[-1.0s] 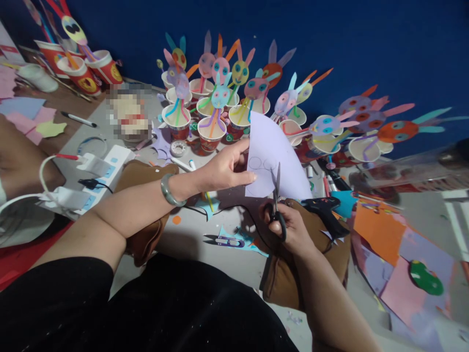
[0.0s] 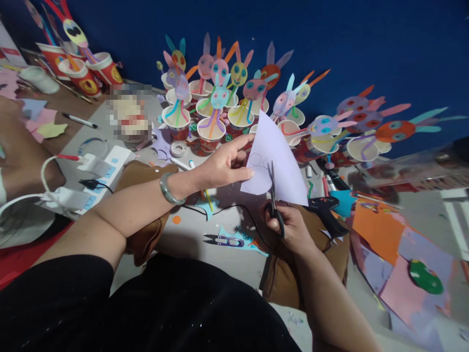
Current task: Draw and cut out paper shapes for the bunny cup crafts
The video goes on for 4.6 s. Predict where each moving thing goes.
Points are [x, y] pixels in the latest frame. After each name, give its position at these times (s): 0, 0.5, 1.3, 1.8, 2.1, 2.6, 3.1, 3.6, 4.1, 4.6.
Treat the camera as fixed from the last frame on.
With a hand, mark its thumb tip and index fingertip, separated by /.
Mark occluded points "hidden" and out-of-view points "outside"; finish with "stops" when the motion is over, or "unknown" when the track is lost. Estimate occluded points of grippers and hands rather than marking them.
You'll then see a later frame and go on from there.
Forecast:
lilac paper sheet: [275, 163] [277, 164] [279, 168] [281, 173] [287, 178] [282, 177] [264, 161] [272, 163] [265, 164] [274, 174]
left hand: [259, 174]/[267, 141] [261, 180]/[271, 147] [258, 179]/[272, 144] [264, 171]/[270, 146] [280, 198]/[274, 172] [265, 169]/[264, 156] [255, 158]/[255, 152] [258, 170]/[259, 164] [254, 165]/[259, 154] [260, 179]/[266, 160]
right hand: [266, 221]/[270, 224] [268, 223]/[272, 227] [262, 221]/[271, 225] [266, 222]/[270, 224] [270, 218]/[269, 221] [258, 212]/[260, 217] [270, 228]/[269, 229] [270, 222]/[267, 226] [274, 222]/[268, 229] [272, 219]/[264, 225]

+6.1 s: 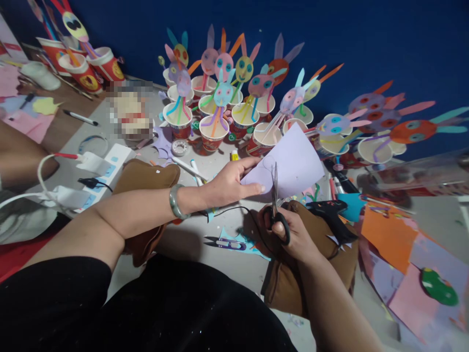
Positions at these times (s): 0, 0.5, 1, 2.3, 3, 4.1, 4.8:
lilac paper sheet: [289, 165] [291, 165] [293, 165] [295, 171] [298, 171] [297, 175] [301, 178]
left hand: [269, 189]/[274, 169] [269, 190]/[276, 169] [269, 191]/[275, 167] [268, 197]/[276, 171] [268, 200]/[278, 175] [265, 198]/[277, 172] [263, 202]/[274, 183]

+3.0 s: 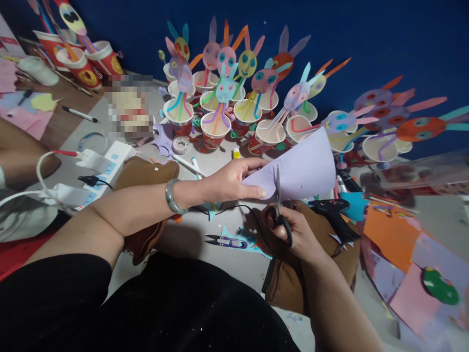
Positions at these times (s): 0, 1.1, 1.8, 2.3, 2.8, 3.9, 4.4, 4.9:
lilac paper sheet: [302, 169] [300, 173] [305, 176] [309, 182] [309, 183] [298, 181] stops
left hand: [271, 199]/[281, 173] [268, 197]/[280, 170] [266, 201]/[277, 182] [263, 197]/[278, 173] [262, 191]/[277, 171] [262, 200]/[273, 185] stops

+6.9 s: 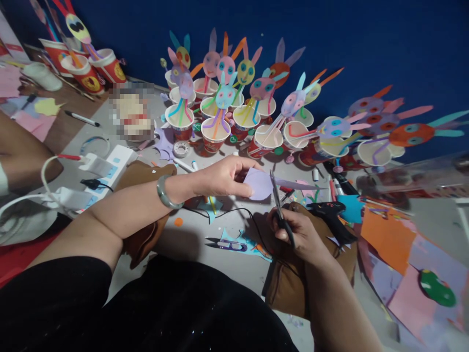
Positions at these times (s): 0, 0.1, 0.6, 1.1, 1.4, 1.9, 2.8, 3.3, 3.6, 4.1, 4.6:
black-handled scissors: [280, 210] [279, 210] [274, 207] [273, 205] [278, 203] [292, 201] [298, 203] [287, 204] [277, 207] stops
lilac paper sheet: [292, 185] [291, 185] [261, 178] stops
lilac oval paper cutout: [258, 184] [257, 183] [253, 179] [251, 177] [255, 173] [259, 194] [266, 204] [265, 183] [264, 184] stops
left hand: [254, 197]/[263, 184] [253, 195]/[261, 184] [249, 188]/[258, 180] [246, 185]/[252, 179] [250, 180]/[249, 181] [253, 205]/[256, 202] [270, 214]/[256, 208] [268, 188]/[256, 189] [266, 189]/[251, 189] [268, 191]/[249, 191] [269, 192]/[251, 193]
right hand: [274, 232]/[279, 232] [274, 232]/[280, 232] [268, 223]/[278, 229] [266, 218]/[279, 227] [274, 219]/[278, 227] [269, 214]/[271, 215] [267, 211]/[275, 216] [274, 225]/[268, 218] [267, 231]/[261, 221] stops

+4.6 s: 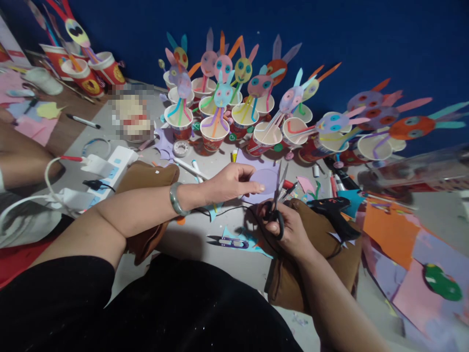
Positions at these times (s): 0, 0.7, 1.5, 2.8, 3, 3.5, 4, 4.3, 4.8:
lilac oval paper cutout: [263, 183] [258, 172] [259, 185] stops
left hand: [268, 188]/[251, 189] [262, 181]/[258, 179] [259, 194]/[253, 195] [258, 194]/[252, 196] [257, 194]/[253, 197] [259, 193]/[252, 195] [258, 193]/[251, 195] stops
right hand: [268, 226]/[264, 220] [274, 229]/[265, 216] [272, 229]/[265, 222] [266, 231]/[268, 225] stops

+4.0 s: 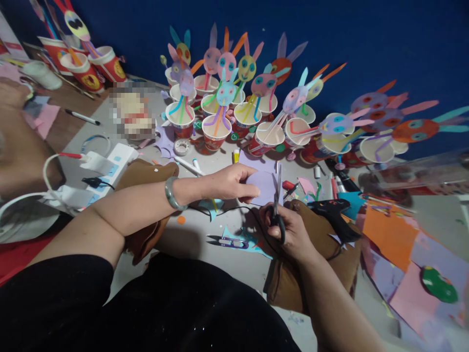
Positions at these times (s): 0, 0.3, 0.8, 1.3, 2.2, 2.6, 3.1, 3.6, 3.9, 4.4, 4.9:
lilac oval paper cutout: [260, 187] [260, 187] [261, 186] [260, 187] [259, 185] [260, 183] [260, 181] [259, 179] stops
left hand: [260, 194]/[253, 196] [260, 193]/[251, 194] [260, 192]/[251, 193] [257, 195]/[253, 195] [257, 193]/[249, 193] [257, 191]/[247, 191] [256, 190]/[248, 191] [254, 189]/[245, 189] [252, 187]/[245, 188] [251, 184]/[251, 185] [249, 183]/[248, 183]

